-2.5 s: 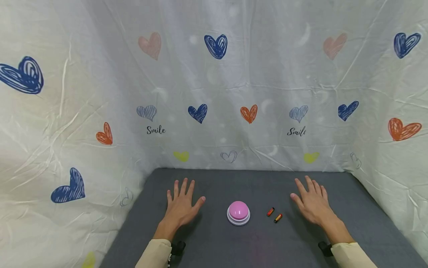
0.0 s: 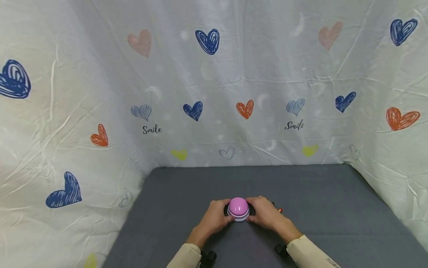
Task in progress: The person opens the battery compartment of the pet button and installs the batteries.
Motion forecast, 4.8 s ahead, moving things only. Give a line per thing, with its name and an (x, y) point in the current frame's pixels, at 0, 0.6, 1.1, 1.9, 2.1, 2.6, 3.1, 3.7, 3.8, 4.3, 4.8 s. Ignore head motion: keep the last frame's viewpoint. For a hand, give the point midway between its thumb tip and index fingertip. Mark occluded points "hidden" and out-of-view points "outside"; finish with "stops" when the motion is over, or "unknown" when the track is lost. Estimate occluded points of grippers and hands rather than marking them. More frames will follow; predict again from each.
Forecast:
pink and white pet button: (238, 209) (236, 198) (235, 186) (234, 184) (235, 184) (236, 190) (237, 200) (239, 212) stops
white battery cover: hidden hidden hidden hidden hidden (236, 184) (237, 195) (239, 206) stops
left hand: (220, 206) (217, 196) (214, 186) (212, 183) (213, 183) (215, 186) (216, 197) (219, 209) stops
right hand: (232, 207) (230, 195) (230, 185) (231, 182) (231, 182) (232, 186) (233, 197) (235, 208) (235, 209) (236, 205) (224, 204)

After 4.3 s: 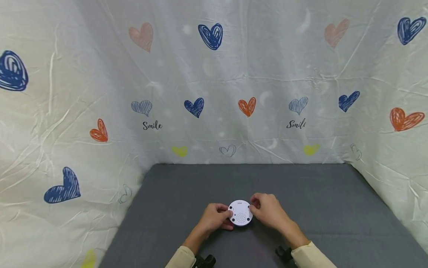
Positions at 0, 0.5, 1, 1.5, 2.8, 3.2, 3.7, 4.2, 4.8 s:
white battery cover: (240, 207) (239, 207) (238, 207) (239, 207) (252, 196) (278, 194) (296, 209) (297, 211) (297, 212)
right hand: (236, 203) (225, 202) (224, 204) (224, 205) (237, 191) (262, 190) (279, 202) (279, 204) (264, 195)

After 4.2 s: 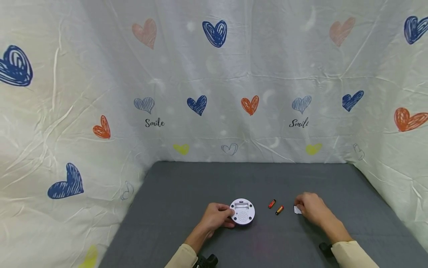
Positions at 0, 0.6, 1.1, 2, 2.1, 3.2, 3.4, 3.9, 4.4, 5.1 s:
orange and black battery: (272, 203) (272, 203) (271, 204) (266, 198) (263, 196) (242, 205) stops
right hand: (281, 203) (265, 193) (257, 200) (251, 196) (248, 195) (230, 202) (229, 202) (229, 201) (235, 198) (234, 202)

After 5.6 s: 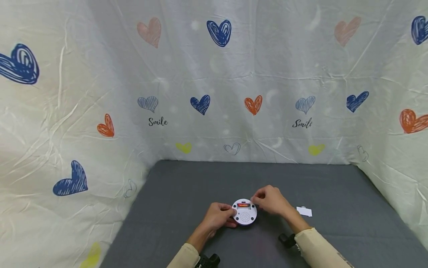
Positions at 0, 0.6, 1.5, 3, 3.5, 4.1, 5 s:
orange and black battery: (281, 210) (281, 210) (281, 212) (248, 199) (241, 204) stops
right hand: (239, 198) (255, 195) (266, 209) (235, 198) (227, 202) stops

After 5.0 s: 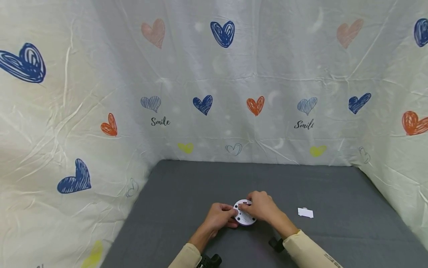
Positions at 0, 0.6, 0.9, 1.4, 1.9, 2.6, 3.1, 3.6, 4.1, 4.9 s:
white battery cover: (306, 213) (306, 213) (306, 213) (306, 213) (303, 212) (303, 211) (286, 198) (263, 194) (247, 200) (244, 205)
right hand: (230, 203) (234, 201) (250, 195) (275, 197) (288, 207) (287, 209) (271, 197) (249, 193) (234, 198) (229, 202)

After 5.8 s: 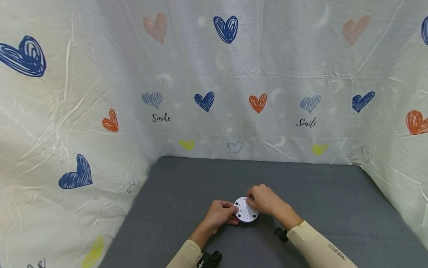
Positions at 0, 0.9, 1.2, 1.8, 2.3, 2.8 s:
pink and white pet button: (246, 210) (246, 210) (246, 211) (246, 209) (245, 202) (245, 199)
left hand: (225, 207) (225, 207) (225, 207) (225, 206) (223, 193) (223, 193)
right hand: (235, 198) (246, 196) (247, 202) (242, 209) (241, 197) (240, 194)

